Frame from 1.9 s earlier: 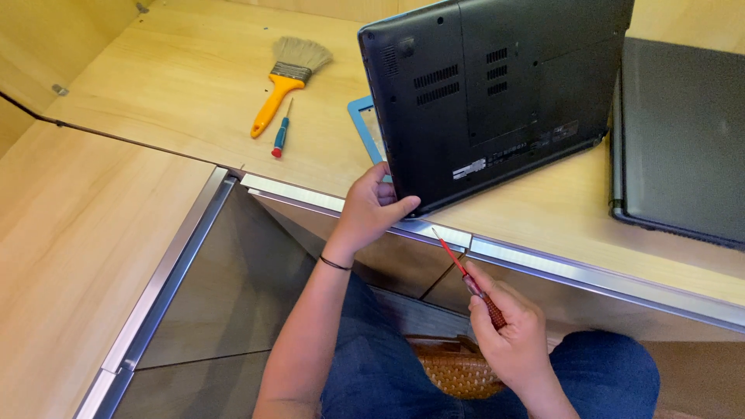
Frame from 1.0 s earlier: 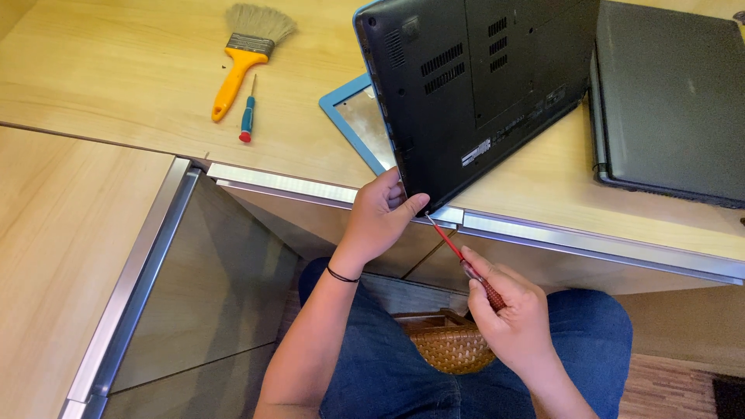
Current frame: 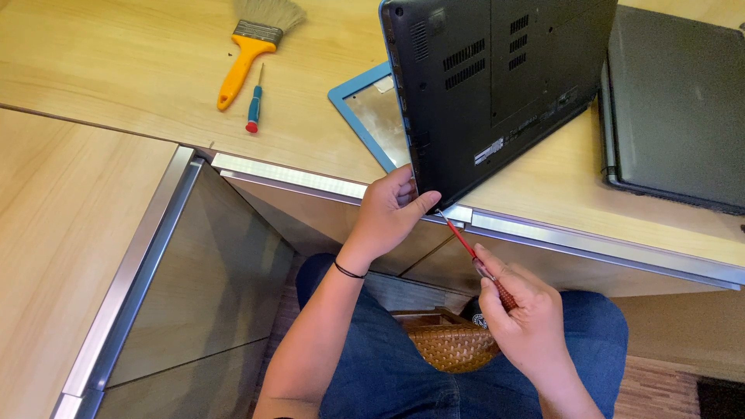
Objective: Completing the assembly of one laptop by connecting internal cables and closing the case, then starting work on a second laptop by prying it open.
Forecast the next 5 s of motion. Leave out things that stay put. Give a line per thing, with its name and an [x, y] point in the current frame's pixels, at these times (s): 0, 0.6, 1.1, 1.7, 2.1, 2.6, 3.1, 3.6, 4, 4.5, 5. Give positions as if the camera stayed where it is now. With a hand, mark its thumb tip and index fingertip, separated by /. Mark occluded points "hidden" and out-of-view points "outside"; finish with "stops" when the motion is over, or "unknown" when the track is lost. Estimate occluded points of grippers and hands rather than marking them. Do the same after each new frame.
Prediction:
blue laptop with black underside: [487, 95] [485, 92] [476, 91] [474, 93] [481, 93] [483, 92] [486, 110] stops
red screwdriver: [483, 268] [478, 257] [476, 256] [459, 240] [467, 249] [471, 235] [529, 276] [511, 270] [522, 271] [523, 265] [528, 266]
left hand: [438, 196]/[410, 201] [433, 191]/[415, 195] [432, 191]/[421, 189] [431, 189]/[411, 194] [433, 188]/[409, 197] [433, 190]/[427, 192] [466, 215]/[463, 215] [462, 215]/[446, 230] [457, 221]/[458, 198] [458, 223]/[457, 197] [451, 229]/[439, 200]
right hand: [487, 282]/[476, 249] [487, 273]/[471, 243] [478, 271]/[458, 264] [472, 274]/[470, 241] [466, 264]/[464, 269] [478, 252]/[490, 245] [538, 284]/[524, 282] [496, 280]/[513, 282] [521, 279]/[548, 299] [525, 278]/[549, 281] [520, 271]/[543, 291]

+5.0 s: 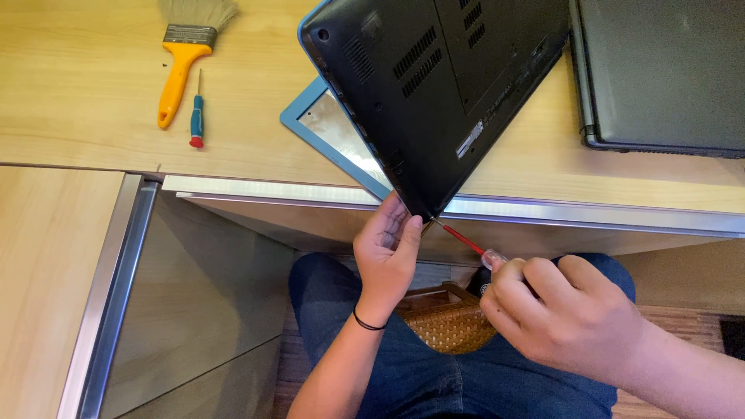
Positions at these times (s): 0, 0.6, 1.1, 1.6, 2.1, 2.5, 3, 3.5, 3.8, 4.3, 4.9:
blue laptop with black underside: [428, 93] [424, 88] [424, 88] [428, 73] [394, 63] stops
red screwdriver: [492, 260] [494, 272] [483, 274] [489, 260] [498, 217] [501, 217] [502, 212] [503, 209] [492, 207] [494, 204] [498, 210]
left hand: [417, 222]/[402, 192] [487, 263]/[506, 260] [472, 271]/[487, 255] [416, 132]/[404, 112] [405, 115]/[386, 99] [420, 128]/[416, 102] [419, 134]/[410, 109] [422, 134]/[409, 104] [423, 135]/[410, 108] [421, 136]/[407, 121] [422, 140]/[412, 128]
right hand: [483, 266]/[511, 285] [505, 303]/[515, 274] [485, 304]/[532, 311] [497, 284]/[492, 256] [511, 225]/[498, 229] [512, 224]/[500, 229] [507, 226]/[512, 223] [500, 222]/[524, 214] [499, 205]/[517, 224] [502, 204]/[512, 214] [497, 221]/[522, 217]

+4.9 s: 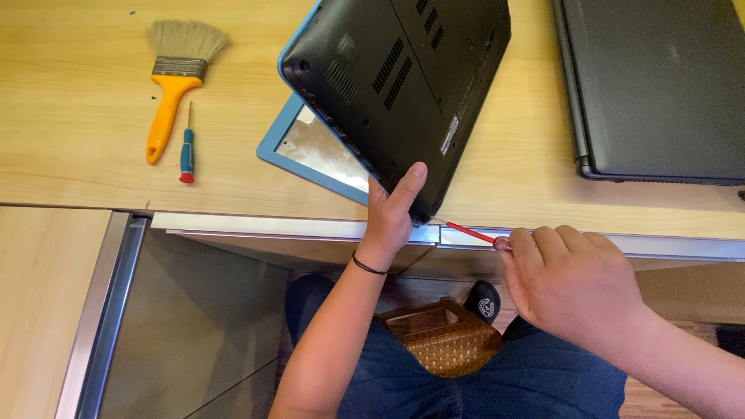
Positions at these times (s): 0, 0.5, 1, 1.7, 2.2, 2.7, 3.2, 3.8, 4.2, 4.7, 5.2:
blue laptop with black underside: [393, 95] [392, 95] [395, 95] [397, 95] [423, 86] [423, 86] [423, 86] [423, 86] [423, 86] [439, 89] [576, 110]
red screwdriver: [501, 243] [499, 242] [502, 243] [497, 236] [497, 237] [548, 228] [561, 239] [518, 311] [532, 280] [646, 227] [705, 278]
left hand: [421, 172]/[410, 157] [421, 170]/[408, 154] [420, 172]/[404, 153] [417, 174]/[396, 144] [395, 219]/[379, 196] [427, 215]/[437, 228] [431, 230]/[421, 234] [207, 118]/[221, 122] [370, 175]/[335, 118] [480, 210]/[468, 142] [513, 229]/[570, 213]
right hand: [500, 255]/[525, 251] [488, 252]/[526, 253] [495, 257]/[521, 248] [509, 228]/[514, 240] [516, 234]/[516, 236] [551, 229]/[559, 227] [552, 242]/[566, 234] [510, 317]/[514, 304] [540, 300]/[521, 276] [622, 256]/[611, 210] outside/[714, 215]

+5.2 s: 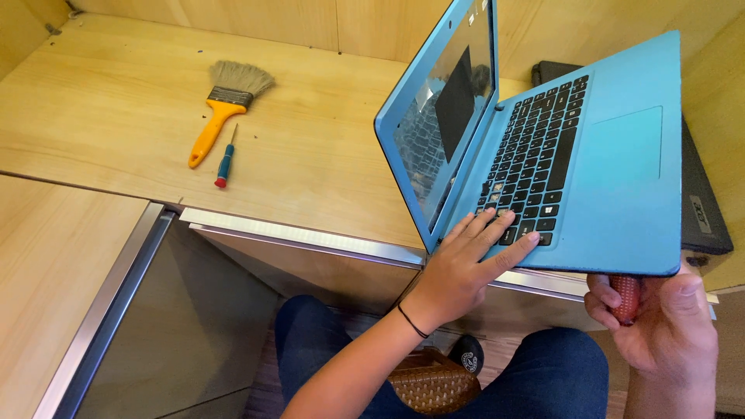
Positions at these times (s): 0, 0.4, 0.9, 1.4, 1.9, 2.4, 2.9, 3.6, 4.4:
blue laptop with black underside: [530, 157] [552, 175] [536, 170] [534, 154] [497, 143] [446, 137] [436, 144] [406, 150] [406, 160]
red screwdriver: [625, 296] [635, 320] [588, 328] [549, 334] [554, 275] [558, 213] [525, 231] [445, 247] [457, 242]
left hand: [489, 256]/[530, 239] [437, 272]/[450, 259] [413, 223]/[409, 213] [396, 209]/[395, 200] [364, 181]/[366, 175] [331, 158]/[332, 154] [321, 149]/[325, 142] [327, 180]/[335, 156] [326, 155]/[328, 158]
right hand: [688, 280]/[633, 249] [650, 288]/[632, 279] [586, 302]/[585, 289] [539, 307]/[543, 289] [500, 271]/[503, 269] [518, 224]/[538, 203] [505, 236]/[488, 222] [428, 247]/[442, 258] [438, 253]/[431, 244]

